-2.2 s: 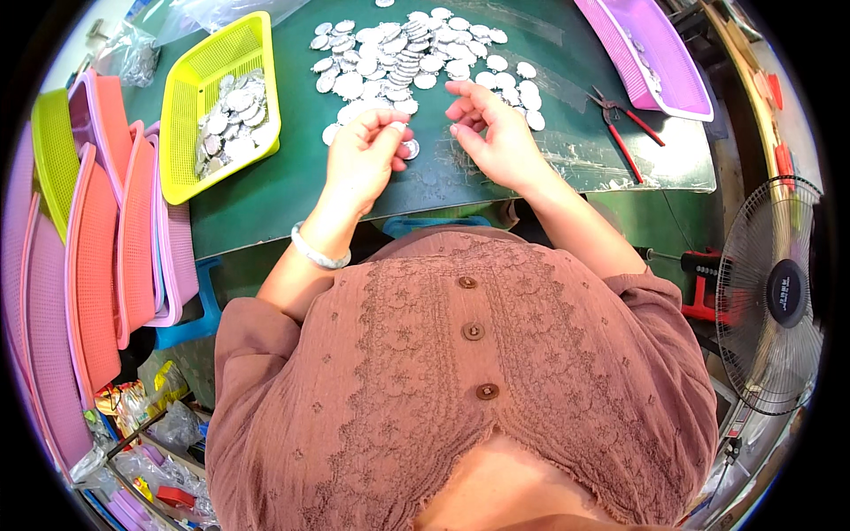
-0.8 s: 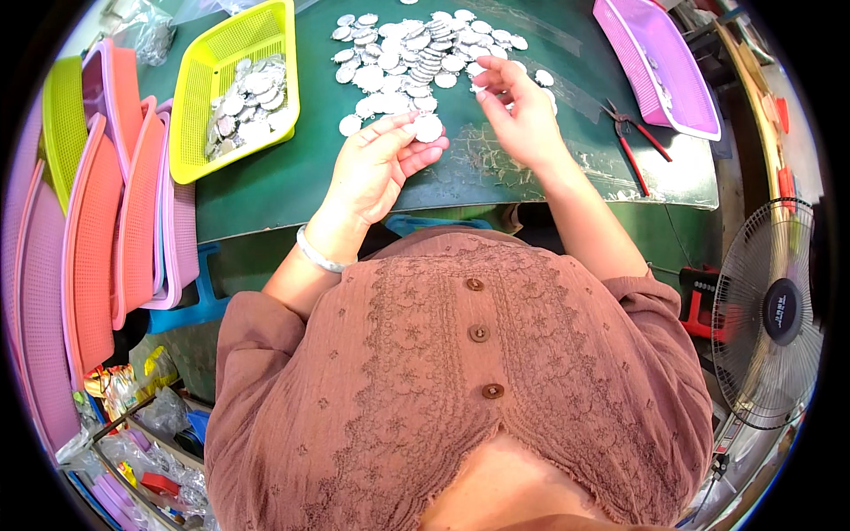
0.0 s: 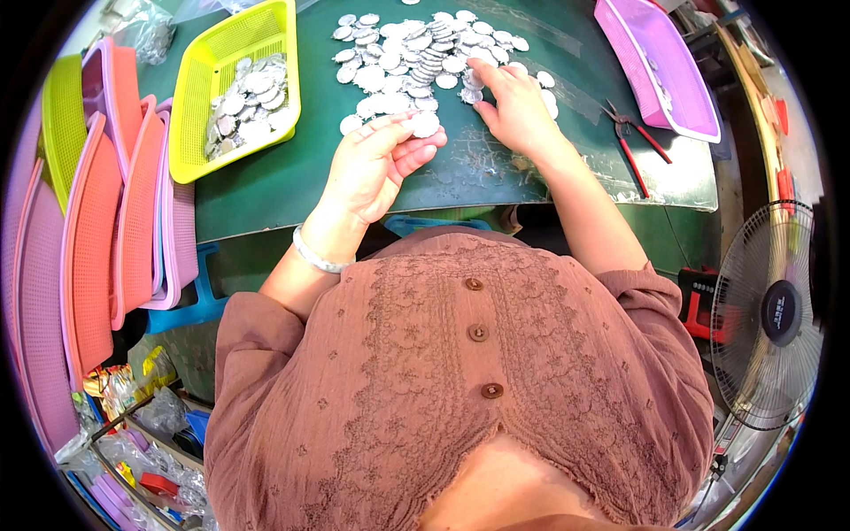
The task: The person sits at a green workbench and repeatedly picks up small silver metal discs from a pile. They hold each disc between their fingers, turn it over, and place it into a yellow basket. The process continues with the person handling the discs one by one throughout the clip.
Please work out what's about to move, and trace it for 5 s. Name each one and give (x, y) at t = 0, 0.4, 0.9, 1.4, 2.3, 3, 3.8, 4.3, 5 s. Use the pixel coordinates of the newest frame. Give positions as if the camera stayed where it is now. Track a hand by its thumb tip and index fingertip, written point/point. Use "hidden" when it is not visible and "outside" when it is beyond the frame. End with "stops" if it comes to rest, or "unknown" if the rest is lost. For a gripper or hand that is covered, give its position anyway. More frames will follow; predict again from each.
silver metal disc: (424, 125) (421, 131) (421, 133) hidden hidden (401, 137) hidden hidden hidden
silver metal disc: (473, 80) (467, 109) (458, 107) (455, 118) (438, 121) (425, 119) (423, 151) (425, 148) (418, 139)
silver metal disc: hidden hidden hidden hidden hidden (467, 117) (456, 118) (454, 118) (440, 121)
silver metal disc: (470, 96) (462, 125) stops
left hand: (406, 119)/(425, 114) (411, 119)/(421, 120) (425, 127)/(433, 123) (444, 122)/(442, 113) (426, 110)/(443, 107) (404, 110)/(432, 108) (434, 118)/(442, 121) (437, 119)/(444, 117) (423, 114)/(441, 111)
right hand: (481, 100)/(473, 64) (480, 114)/(469, 75) (465, 109)/(463, 73) (469, 112)/(457, 86) (456, 127)/(457, 89) (469, 124)/(460, 87) (461, 130)/(467, 64) (471, 124)/(479, 70) (483, 112)/(483, 72)

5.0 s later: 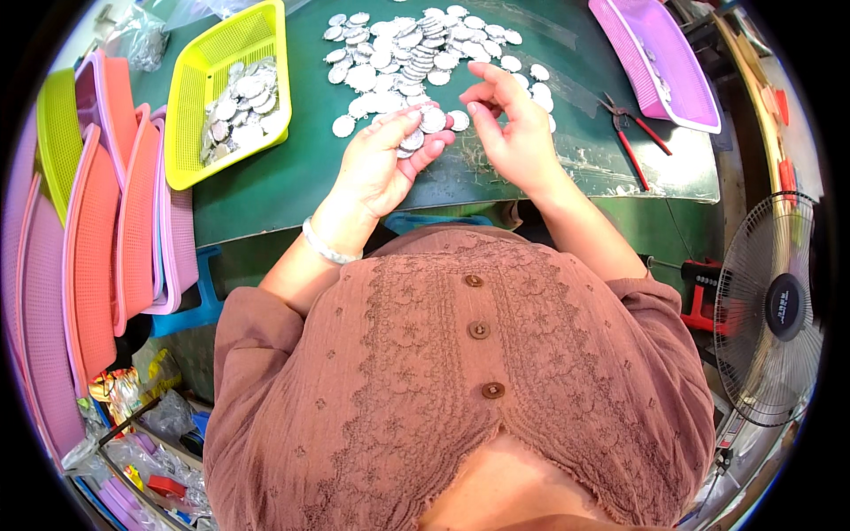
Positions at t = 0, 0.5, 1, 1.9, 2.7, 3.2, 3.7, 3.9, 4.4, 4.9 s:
silver metal disc: (432, 119) (400, 152) hidden hidden (407, 142) hidden hidden hidden hidden hidden
silver metal disc: (458, 121) (456, 126) (448, 123) (448, 121) (423, 117) (406, 143) hidden hidden hidden hidden
silver metal disc: hidden hidden hidden hidden hidden (472, 79) (471, 78) (480, 83) (452, 103) (446, 110)
left hand: (414, 113)/(432, 109) (406, 120)/(417, 117) (427, 127)/(431, 125) (426, 120)/(434, 116) (401, 107)/(437, 112) (403, 111)/(424, 112) (415, 132)/(421, 122) (416, 129)/(424, 121) (429, 114)/(433, 111) (424, 116)/(431, 110)
right hand: (475, 108)/(473, 68) (466, 127)/(456, 83) (463, 116)/(466, 77) (465, 112)/(466, 73) (511, 103)/(512, 66) (489, 125)/(479, 84) (494, 86)/(454, 61) (487, 78)/(453, 50) (466, 99)/(455, 70) (463, 105)/(456, 74)

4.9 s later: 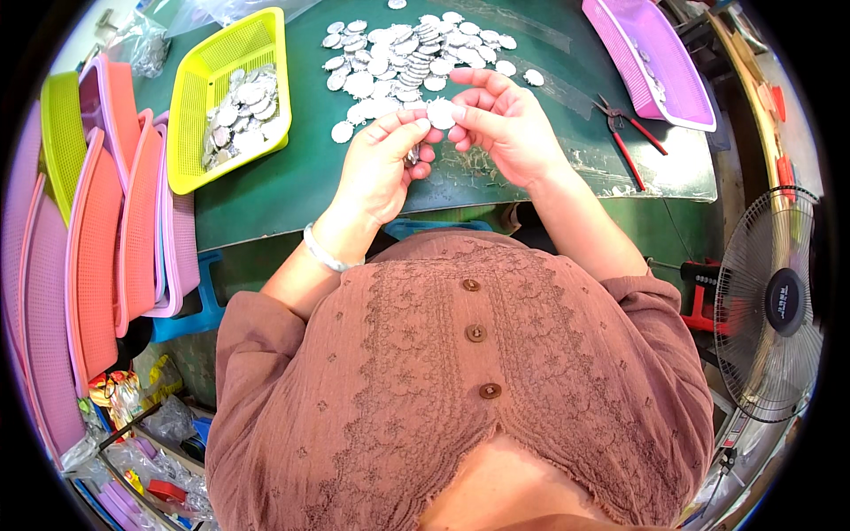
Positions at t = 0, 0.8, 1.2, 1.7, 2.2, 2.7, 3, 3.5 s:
silver metal disc: (442, 114) (418, 127) (410, 154) hidden hidden hidden hidden hidden
silver metal disc: hidden (491, 104) (496, 108) (493, 101) (453, 127) (447, 124) (436, 129) (415, 130)
left hand: (421, 120)/(428, 115) (397, 112)/(429, 118) (408, 120)/(425, 126) (427, 131)/(432, 128) (434, 125)/(436, 125) (429, 123)/(435, 124) (423, 117)/(446, 123) (396, 112)/(450, 118)
right hand: (458, 109)/(451, 79) (503, 107)/(483, 76) (505, 108)/(481, 79) (505, 95)/(503, 58) (466, 116)/(460, 78) (467, 119)/(461, 80) (450, 129)/(448, 88) (486, 113)/(487, 76)

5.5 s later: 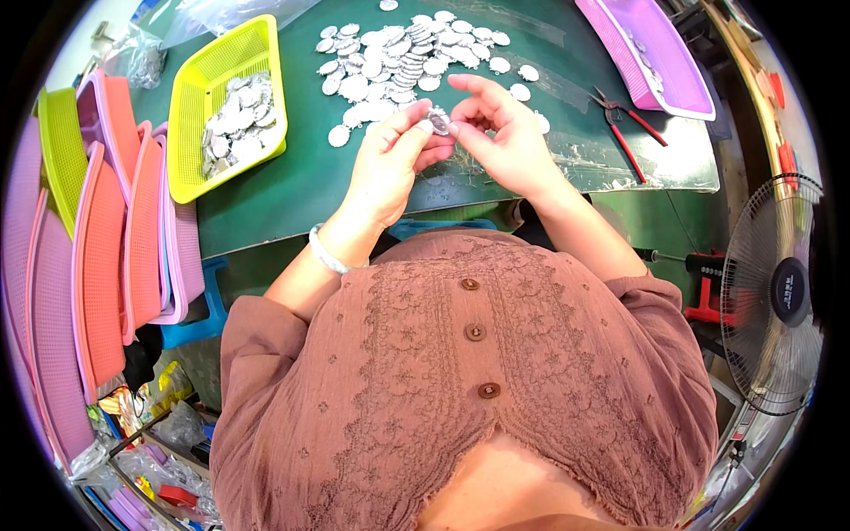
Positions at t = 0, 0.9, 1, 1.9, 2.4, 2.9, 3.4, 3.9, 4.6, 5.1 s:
silver metal disc: (438, 122) (421, 144) (419, 148) (413, 152) (417, 149) (408, 153) hidden hidden hidden hidden
silver metal disc: hidden (477, 123) (474, 123) (440, 134) (429, 135) (420, 139) (410, 163) (421, 166) (414, 159) (417, 153)
silver metal disc: hidden hidden hidden hidden hidden (477, 126) (480, 126) (449, 135) (443, 132) (427, 138)
left hand: (422, 122)/(435, 111) (402, 110)/(439, 122) (414, 119)/(437, 128) (416, 120)/(429, 130) (408, 118)/(434, 118) (407, 123)/(428, 123) (424, 140)/(432, 135) (433, 135)/(440, 136) (421, 128)/(432, 130) (409, 120)/(440, 120)
right hand: (456, 130)/(448, 89) (483, 135)/(473, 87) (477, 136)/(469, 84) (457, 135)/(449, 96) (460, 131)/(454, 88) (484, 132)/(467, 90) (486, 131)/(460, 91) (453, 137)/(448, 92) (458, 126)/(454, 92) (465, 123)/(458, 82)

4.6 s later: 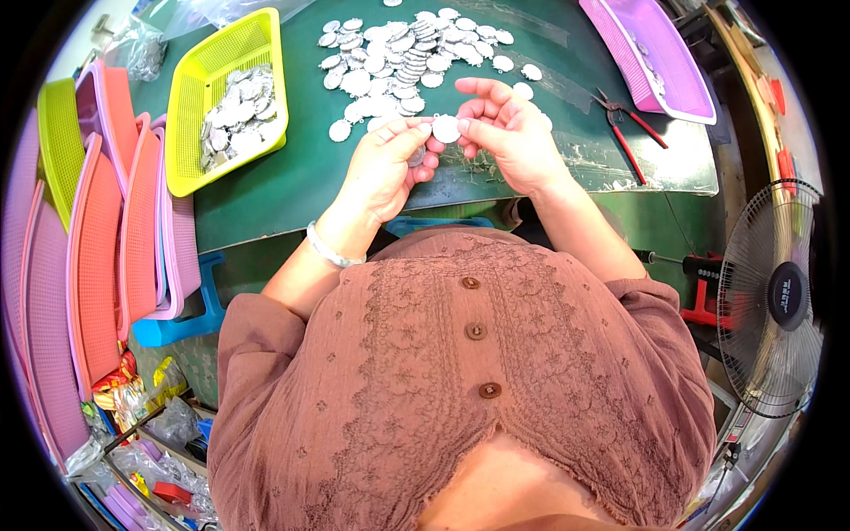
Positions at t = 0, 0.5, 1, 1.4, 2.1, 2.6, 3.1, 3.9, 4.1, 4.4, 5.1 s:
silver metal disc: (446, 129) (430, 134) (426, 133) hidden hidden hidden hidden hidden hidden hidden hidden
silver metal disc: (523, 90) (523, 90) (519, 91) (453, 138) hidden hidden hidden hidden hidden hidden hidden
silver metal disc: (531, 72) (531, 72) (531, 72) (531, 72) (531, 72) (538, 73) (466, 113) (432, 123) (435, 122) (429, 140) (427, 146)
silver metal disc: hidden hidden hidden hidden (497, 101) (497, 101) (497, 101) (497, 101) (497, 101) (499, 101) (465, 112)
left hand: (424, 124)/(435, 127) (412, 116)/(443, 117) (410, 113)/(451, 117) (443, 125)/(461, 117) (213, 88)/(213, 72) (349, 103)/(348, 83) (441, 119)/(447, 112) (413, 111)/(439, 117) (415, 111)/(442, 115) (421, 119)/(435, 131) (437, 122)/(443, 111)
right hand: (461, 123)/(458, 89) (469, 120)/(462, 79) (519, 106)/(516, 76) (468, 134)/(460, 100) (658, 56)/(664, 38) (535, 77)/(523, 46) (477, 108)/(471, 79) (532, 119)/(520, 83) (531, 121)/(517, 85) (506, 107)/(488, 77) (479, 103)/(472, 76)

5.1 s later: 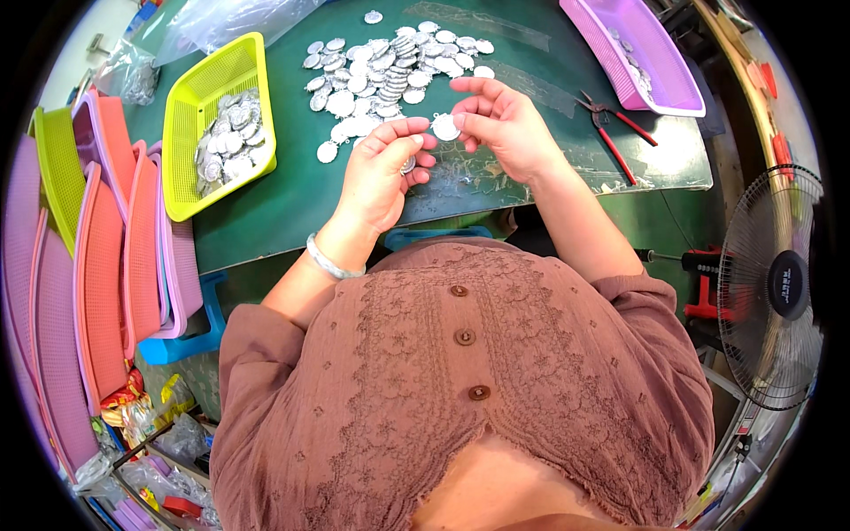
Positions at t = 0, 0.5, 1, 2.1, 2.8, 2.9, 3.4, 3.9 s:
silver metal disc: (445, 126) (437, 128) (425, 134) (412, 174) (411, 171) stops
silver metal disc: hidden hidden (496, 130) (438, 145) (437, 138) (437, 136) (425, 141) (421, 143)
right hand: (458, 117)/(452, 89) (448, 129)/(440, 93) (502, 132)/(490, 96) (454, 155)/(447, 96) (450, 143)/(453, 94) (449, 145)/(452, 95) (498, 129)/(493, 91) (529, 145)/(517, 106)

